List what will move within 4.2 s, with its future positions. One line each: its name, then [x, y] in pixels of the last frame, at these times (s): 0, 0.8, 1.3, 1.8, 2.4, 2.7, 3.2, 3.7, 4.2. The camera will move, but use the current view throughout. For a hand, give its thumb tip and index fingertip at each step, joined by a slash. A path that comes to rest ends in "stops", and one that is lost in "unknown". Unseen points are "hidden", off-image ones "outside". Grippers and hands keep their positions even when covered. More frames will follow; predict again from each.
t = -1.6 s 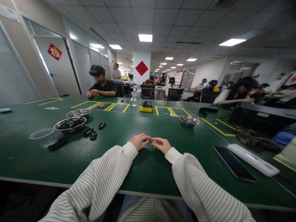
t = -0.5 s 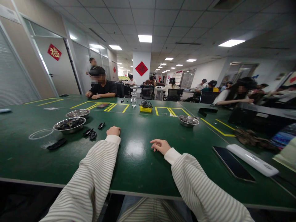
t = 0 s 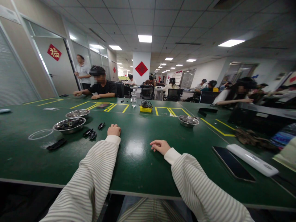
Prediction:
small black and red component: hidden [117, 131] [117, 131] [124, 133] [132, 135] [146, 144] [147, 145] [149, 143] [150, 143]
small red plastic piece: hidden hidden [150, 149] [151, 148] [153, 147] [152, 146] [152, 146] stops
left hand: [121, 130]/[121, 131] [142, 140]/[144, 137] [143, 136]/[142, 133] [121, 132]/[120, 130] [134, 134]/[134, 132] [147, 146]/[149, 143] [149, 148]/[150, 146] [150, 145]/[152, 143] [151, 145]/[152, 143]

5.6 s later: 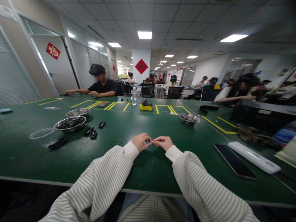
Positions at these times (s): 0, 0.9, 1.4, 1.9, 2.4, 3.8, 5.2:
small black and red component: [150, 141] hidden hidden hidden hidden [117, 131] [118, 130]
left hand: [151, 144]/[151, 142] [148, 138]/[149, 136] [124, 128]/[123, 128] [122, 130]/[121, 131] [121, 129]/[121, 131] [153, 145]/[154, 143] [117, 129]/[115, 129]

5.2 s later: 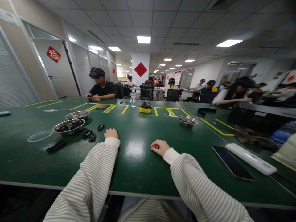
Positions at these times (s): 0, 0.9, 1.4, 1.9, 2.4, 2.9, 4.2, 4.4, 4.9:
small black and red component: [117, 132] [144, 140] [147, 143] [148, 144] [149, 144] [149, 144] [150, 144] hidden hidden
left hand: [116, 132]/[114, 131] [145, 142]/[144, 141] [149, 146]/[149, 144] [150, 146]/[149, 144] [150, 146]/[149, 144] [150, 146]/[149, 144] [150, 146]/[152, 143] stops

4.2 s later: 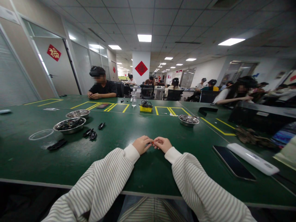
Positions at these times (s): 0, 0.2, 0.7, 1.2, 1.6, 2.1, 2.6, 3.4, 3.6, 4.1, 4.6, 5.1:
small black and red component: [151, 143] hidden hidden hidden hidden hidden hidden [118, 131] [118, 131] [118, 131] [129, 134] [141, 138]
left hand: [151, 145]/[153, 143] [151, 145]/[154, 143] [151, 144]/[153, 142] [126, 130]/[126, 128] [121, 132]/[121, 131] [121, 131]/[121, 131] [126, 133]/[127, 131] [148, 148]/[154, 145] [148, 149]/[154, 147] [134, 135]/[135, 131] [122, 132]/[121, 131] [142, 140]/[144, 137]

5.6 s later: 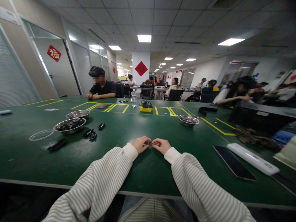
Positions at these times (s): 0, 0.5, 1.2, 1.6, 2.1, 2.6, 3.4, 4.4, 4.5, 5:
small black and red component: [148, 144] [149, 144] [150, 142] [150, 142] [151, 143] hidden hidden [117, 132] stops
left hand: [148, 146]/[151, 143] [149, 146]/[152, 143] [150, 145]/[152, 143] [150, 145]/[152, 142] [151, 146]/[153, 144] [138, 135]/[139, 135] [121, 132]/[121, 131] [145, 143]/[146, 142] [149, 146]/[150, 145] [152, 149]/[150, 148]

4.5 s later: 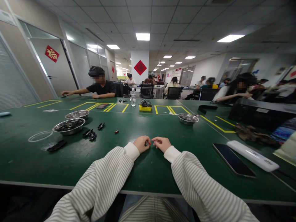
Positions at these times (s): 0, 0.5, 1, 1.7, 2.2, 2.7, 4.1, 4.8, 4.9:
small black and red component: [117, 132] [117, 132] [117, 132] hidden hidden [144, 139] [148, 142] hidden hidden
left hand: [149, 145]/[149, 144] [152, 148]/[150, 147] [150, 146]/[151, 146] [121, 131]/[120, 128] [128, 132]/[124, 130] [144, 142]/[146, 139] [149, 144]/[151, 143] [124, 131]/[125, 131] [124, 131]/[125, 131]
right hand: [155, 143]/[151, 142] [153, 147]/[151, 146] [152, 148]/[151, 146] [152, 149]/[153, 148] [153, 148]/[153, 147] [154, 147]/[154, 146] [153, 145]/[151, 144] [154, 147]/[150, 147] [153, 147]/[150, 147]

